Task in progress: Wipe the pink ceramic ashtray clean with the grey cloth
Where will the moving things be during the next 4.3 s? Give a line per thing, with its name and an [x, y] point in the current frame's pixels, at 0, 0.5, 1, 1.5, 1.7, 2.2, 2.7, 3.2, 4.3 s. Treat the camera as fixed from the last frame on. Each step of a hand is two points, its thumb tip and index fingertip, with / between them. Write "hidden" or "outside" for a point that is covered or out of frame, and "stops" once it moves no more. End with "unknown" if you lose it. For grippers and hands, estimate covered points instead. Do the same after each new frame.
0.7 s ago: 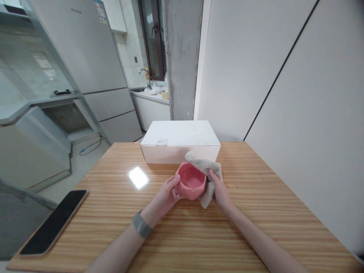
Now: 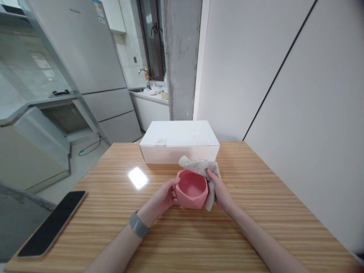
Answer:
pink ceramic ashtray: [192, 190] [189, 181] [189, 184] [191, 186] [189, 179] [188, 177] [186, 177] [182, 174] [183, 178]
left hand: [179, 179]/[183, 184] [178, 176]/[181, 178] [184, 181]/[186, 173] [181, 179]/[185, 178] [181, 178]/[181, 172] [184, 185]/[178, 168] [186, 186]/[178, 168] [167, 169]/[185, 170] [180, 176]/[173, 167]

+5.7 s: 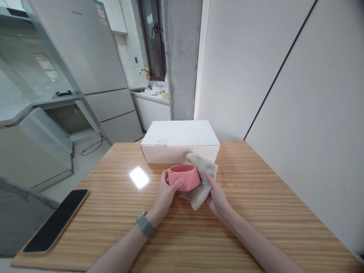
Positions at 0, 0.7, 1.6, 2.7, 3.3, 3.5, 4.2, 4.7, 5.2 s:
grey cloth: [204, 178] [209, 174] [203, 177] [207, 174] [204, 176] [209, 172] [207, 171] [204, 175] [203, 175]
left hand: [183, 179]/[175, 170] [183, 181]/[179, 166] [186, 183]/[173, 163] [187, 189]/[180, 164] [186, 183]/[175, 164] [182, 183]/[179, 165] [189, 194]/[184, 166] [187, 185]/[180, 167] [188, 185]/[175, 163]

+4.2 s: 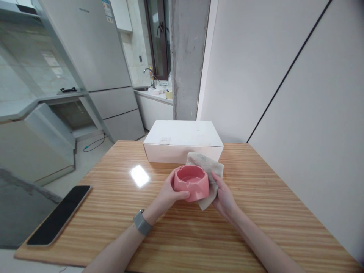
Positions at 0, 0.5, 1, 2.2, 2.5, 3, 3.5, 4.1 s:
grey cloth: [210, 173] [207, 176] [206, 177] [210, 172] [208, 175] [204, 178] [211, 169] [209, 174]
left hand: [192, 195]/[187, 167] [190, 186]/[182, 167] [191, 186]/[177, 163] [193, 193]/[184, 165] [191, 187]/[180, 164] [186, 181]/[175, 163] [195, 199]/[185, 166] [190, 189]/[180, 163]

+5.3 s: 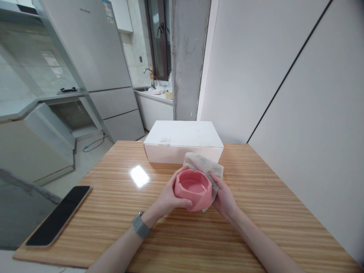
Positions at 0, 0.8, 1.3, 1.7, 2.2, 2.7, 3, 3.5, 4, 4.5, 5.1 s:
pink ceramic ashtray: [193, 190] [186, 182] [195, 188] [191, 185] [187, 183] [193, 187] [191, 187] [185, 178] [193, 184] [189, 187] [182, 180]
grey cloth: [208, 169] [205, 179] [209, 168] [206, 169] [206, 175] [208, 170] [207, 170] [204, 177] [211, 171] [207, 173] [201, 180]
left hand: [193, 204]/[187, 166] [188, 186]/[177, 162] [191, 197]/[186, 167] [190, 192]/[183, 165] [190, 190]/[179, 163] [189, 194]/[185, 165] [188, 196]/[185, 167] [188, 184]/[177, 163] [187, 186]/[182, 165] [188, 189]/[184, 167] [183, 176]/[175, 165]

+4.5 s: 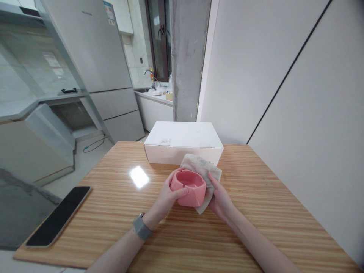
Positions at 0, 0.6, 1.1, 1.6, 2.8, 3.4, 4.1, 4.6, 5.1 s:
pink ceramic ashtray: [189, 187] [182, 181] [193, 181] [189, 184] [192, 185] [190, 181] [193, 187] [191, 183] [191, 186]
grey cloth: [207, 174] [201, 181] [212, 170] [207, 172] [210, 168] stops
left hand: [188, 190]/[184, 168] [183, 177]/[175, 166] [187, 186]/[181, 165] [189, 188]/[182, 168] [193, 199]/[182, 166] [195, 192]/[179, 169] [197, 204]/[186, 168] [197, 196]/[179, 167] [194, 191]/[181, 168]
right hand: [205, 171]/[196, 171] [204, 174]/[195, 172] [212, 169]/[204, 167] [206, 172]/[199, 170] [211, 169]/[203, 167] [212, 170]/[203, 166] [214, 169]/[208, 165] [213, 172]/[206, 168] [213, 174]/[205, 170]

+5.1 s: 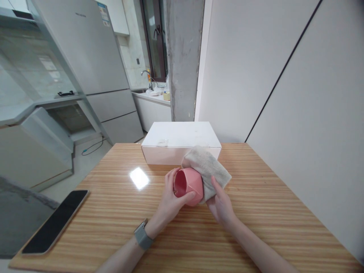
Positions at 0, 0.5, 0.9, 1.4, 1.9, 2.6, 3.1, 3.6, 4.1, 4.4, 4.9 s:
left hand: [193, 191]/[179, 168] [196, 206]/[184, 168] [197, 199]/[181, 169] [194, 197]/[179, 168] [194, 194]/[179, 170] [191, 190]/[181, 169] [194, 196]/[180, 170] [186, 183]/[179, 171] [191, 192]/[177, 166] [193, 198]/[180, 167] [187, 189]/[179, 170]
right hand: [211, 174]/[203, 169] [211, 170]/[204, 167] [208, 177]/[202, 172] [210, 176]/[203, 171] [213, 174]/[203, 170] [209, 175]/[201, 171] [210, 173]/[201, 169] [205, 179]/[198, 175] stops

